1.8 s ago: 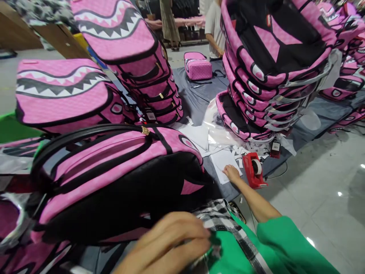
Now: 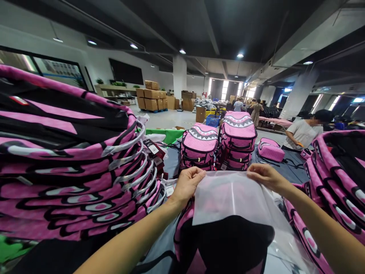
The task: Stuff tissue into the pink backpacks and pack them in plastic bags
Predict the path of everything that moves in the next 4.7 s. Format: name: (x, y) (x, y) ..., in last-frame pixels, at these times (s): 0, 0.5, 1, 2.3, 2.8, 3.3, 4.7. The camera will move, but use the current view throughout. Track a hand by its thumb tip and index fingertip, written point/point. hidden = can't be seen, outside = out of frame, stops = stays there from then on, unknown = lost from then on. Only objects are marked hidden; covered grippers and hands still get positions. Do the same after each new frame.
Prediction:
pink and black backpack: (225, 240) (225, 240) (225, 240) (226, 252) (225, 243) (223, 251) (231, 261)
white tissue sheet: (231, 199) (228, 205) (237, 218) outside (237, 256) outside (240, 209)
left hand: (210, 170)/(204, 177) (206, 180)/(206, 173) (228, 190)/(226, 193) outside/(222, 239) (210, 266)/(216, 237) outside/(208, 241) (206, 212)/(214, 211)
right hand: (246, 173)/(250, 179) (246, 184)/(238, 182) (250, 195)/(237, 189) outside/(260, 246) unknown

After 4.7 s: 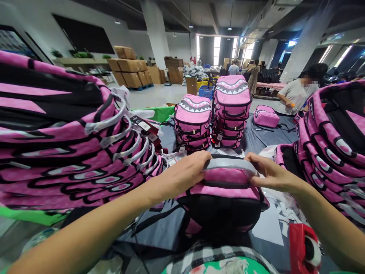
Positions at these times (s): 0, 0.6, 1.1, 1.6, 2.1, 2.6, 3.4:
pink and black backpack: (222, 199) (229, 214) (223, 219) (221, 219) (220, 214) (218, 213) (221, 205)
white tissue sheet: (229, 164) (233, 178) (231, 199) (223, 197) (221, 190) (227, 201) (221, 198)
left hand: (199, 169)/(207, 168) (205, 173)/(209, 178) (197, 195)/(209, 193) (218, 184)/(202, 195) (215, 176)/(203, 182) (206, 198)/(203, 201) unknown
right hand: (247, 176)/(246, 170) (250, 187)/(246, 183) (235, 190)/(242, 197) (246, 177)/(243, 183) (238, 181)/(250, 185) (238, 226)/(259, 198) (249, 209)/(252, 213)

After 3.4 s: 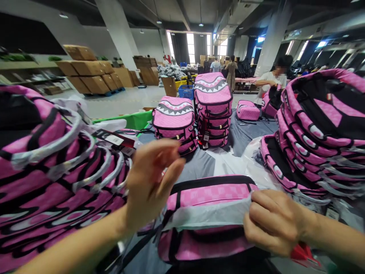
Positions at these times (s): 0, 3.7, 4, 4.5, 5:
pink and black backpack: (211, 225) hidden (205, 221) (204, 231) (200, 234)
white tissue sheet: (210, 215) hidden (216, 176) (215, 183) (219, 180)
right hand: (241, 221)/(245, 224) (271, 223)/(269, 233) (259, 196)/(252, 206) (228, 183)/(232, 193) (219, 183)/(217, 190)

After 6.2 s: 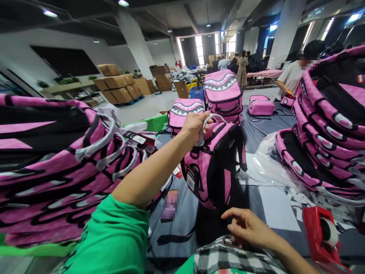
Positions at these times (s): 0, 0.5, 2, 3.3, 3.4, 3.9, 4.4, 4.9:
pink and black backpack: (214, 164) (216, 152) (212, 156) stops
white tissue sheet: (278, 207) (280, 203) (282, 224) (234, 221) (240, 218) (222, 183) (214, 169) (222, 172)
left hand: (214, 110)/(210, 119) (216, 146)/(206, 127) (267, 219)/(263, 215) (210, 157)/(209, 157) (207, 157)/(209, 159) (215, 149)/(209, 158) (205, 160)/(203, 152) (204, 149)/(200, 144)
right hand: (226, 226)/(222, 220) (268, 216)/(267, 213) (276, 234)/(274, 219) (240, 201)/(238, 206) (242, 197)/(243, 205) (217, 162)/(218, 164) (218, 145)/(221, 149) (217, 143)/(221, 147)

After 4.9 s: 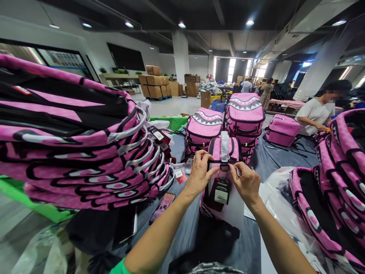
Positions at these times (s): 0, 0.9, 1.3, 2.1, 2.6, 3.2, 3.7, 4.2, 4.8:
white tissue sheet: (231, 199) (230, 194) (224, 189) (224, 189) (226, 187) (227, 188) (227, 182) (230, 185) (228, 187)
left hand: (216, 166)/(213, 160) (215, 157)/(212, 162) (218, 159)/(212, 166) (214, 165)/(213, 171) (220, 167)/(220, 165) (220, 173)/(223, 162) (229, 177)/(227, 166) (221, 158)/(218, 164) (228, 165)/(228, 168)
right hand: (232, 164)/(233, 170) (227, 159)/(235, 168) (219, 163)/(223, 171) (227, 163)/(217, 163) (223, 162)/(216, 160) (228, 162)/(227, 165) (227, 162)/(223, 162) (230, 164)/(226, 165) (229, 166)/(224, 166)

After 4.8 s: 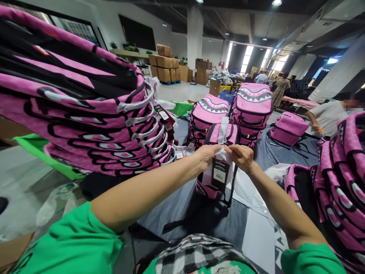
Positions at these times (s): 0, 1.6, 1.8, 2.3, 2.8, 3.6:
white tissue sheet: (222, 167) hidden (223, 178) (223, 174) (220, 186) (219, 190)
right hand: (227, 150)/(222, 149) (257, 230)/(252, 243) (241, 171)/(242, 178) (225, 149)/(228, 154) (225, 154)/(230, 153) (219, 149)/(209, 153)

